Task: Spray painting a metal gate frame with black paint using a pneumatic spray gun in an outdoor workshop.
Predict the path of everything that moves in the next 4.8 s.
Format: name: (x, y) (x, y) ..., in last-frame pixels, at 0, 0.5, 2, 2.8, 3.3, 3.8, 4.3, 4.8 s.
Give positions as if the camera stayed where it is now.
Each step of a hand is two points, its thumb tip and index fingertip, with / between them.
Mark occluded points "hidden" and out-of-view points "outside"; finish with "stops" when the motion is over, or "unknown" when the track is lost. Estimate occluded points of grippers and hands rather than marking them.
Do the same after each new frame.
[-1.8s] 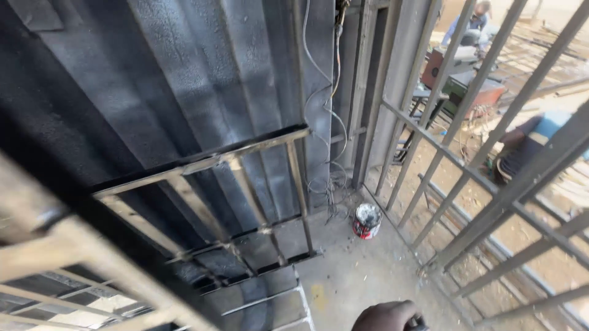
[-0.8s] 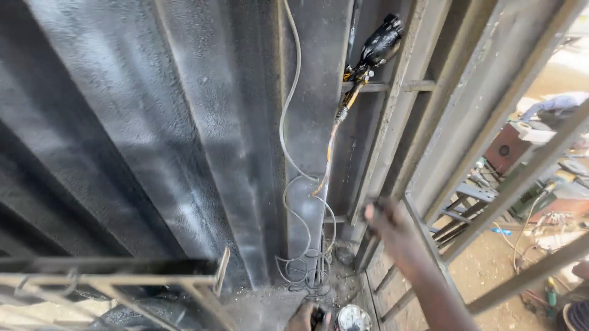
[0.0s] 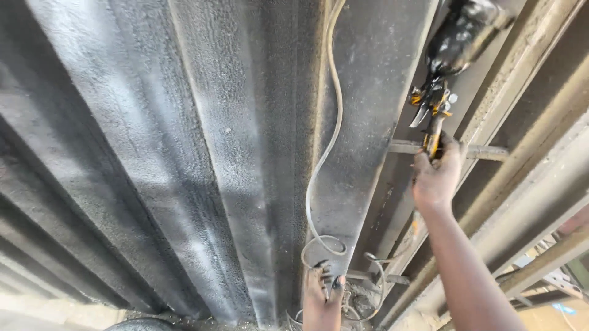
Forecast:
black and orange pneumatic spray gun with paint cup and hose: (441, 81) outside outside hidden hidden hidden hidden hidden
left hand: (341, 280)/(329, 264) outside unknown
right hand: (420, 154)/(435, 135) outside outside unknown

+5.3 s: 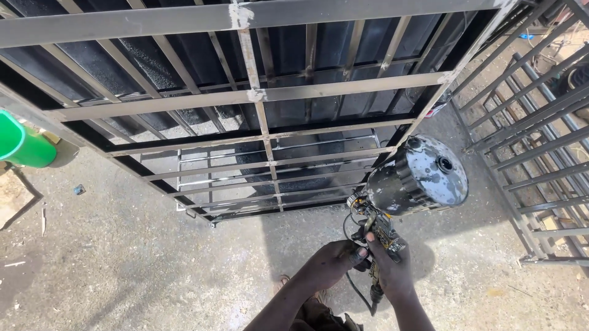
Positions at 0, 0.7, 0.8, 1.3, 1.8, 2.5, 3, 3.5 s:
black and orange pneumatic spray gun with paint cup and hose: (382, 200) (377, 204) (343, 207) (210, 208) (166, 212) (295, 202) (328, 197) (375, 140)
left hand: (365, 251)/(365, 259) (326, 268)/(336, 262) (294, 273)/(308, 268) (173, 275)/(185, 278) (137, 273)/(146, 277) (254, 280)/(271, 269) (304, 273)/(305, 278) (297, 307)/(325, 259)
right hand: (369, 237)/(365, 241) (352, 235)/(360, 235) (319, 240)/(331, 244) (199, 246)/(201, 246) (164, 250)/(172, 246) (272, 239)/(274, 245) (318, 246)/(322, 228) (345, 194)/(351, 183)

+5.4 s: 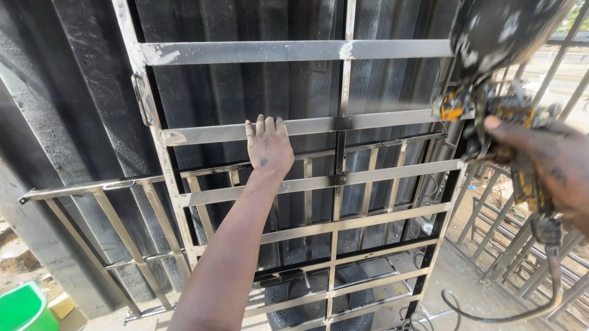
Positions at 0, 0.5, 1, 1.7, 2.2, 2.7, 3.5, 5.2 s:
black and orange pneumatic spray gun with paint cup and hose: (488, 92) (499, 57) (512, 19) (442, 225) (397, 319) outside outside outside
left hand: (281, 144)/(278, 118) (279, 142)/(277, 119) (282, 144)/(277, 118) (284, 157)/(282, 122) (340, 328)/(338, 324) outside outside unknown

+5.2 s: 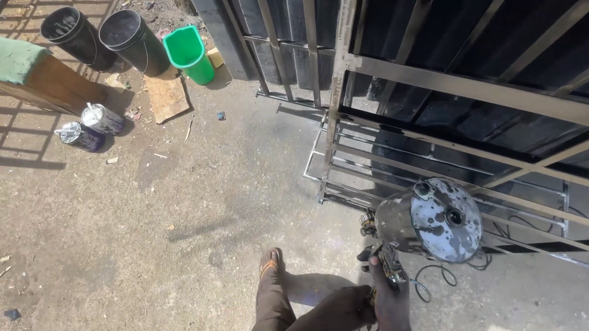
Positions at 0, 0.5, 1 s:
black and orange pneumatic spray gun with paint cup and hose: (396, 232) (334, 223) (321, 234)
right hand: (374, 258)/(368, 256) (312, 231)/(311, 230) (305, 243)/(304, 245)

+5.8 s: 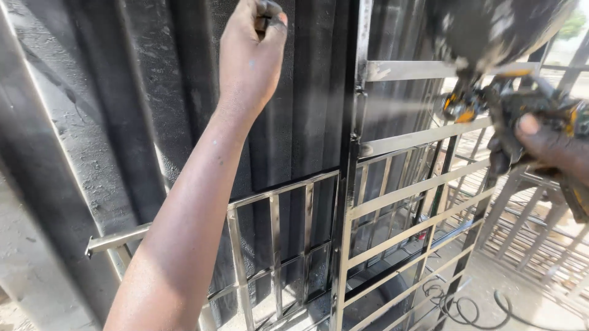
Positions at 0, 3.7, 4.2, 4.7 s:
black and orange pneumatic spray gun with paint cup and hose: (492, 87) hidden outside outside
left hand: (276, 19)/(282, 21) (420, 84)/(413, 58) (421, 94)/(415, 62) (420, 96)/(417, 62)

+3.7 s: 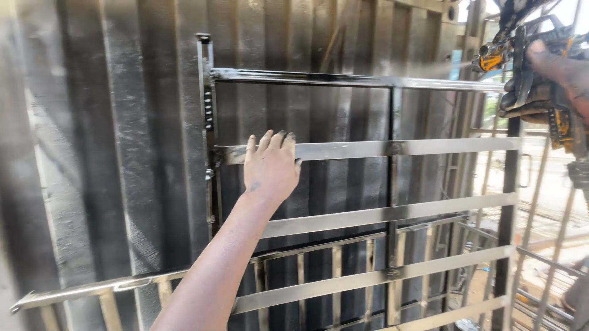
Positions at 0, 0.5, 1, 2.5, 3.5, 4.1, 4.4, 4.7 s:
black and orange pneumatic spray gun with paint cup and hose: hidden (541, 65) (400, 68) outside outside (566, 130) outside outside
left hand: (298, 163)/(290, 138) (309, 173)/(297, 141) (310, 175)/(298, 142) (312, 176)/(298, 143) (312, 179)/(298, 142) (333, 233)/(321, 202) (331, 246)/(317, 218) (332, 247)/(318, 217)

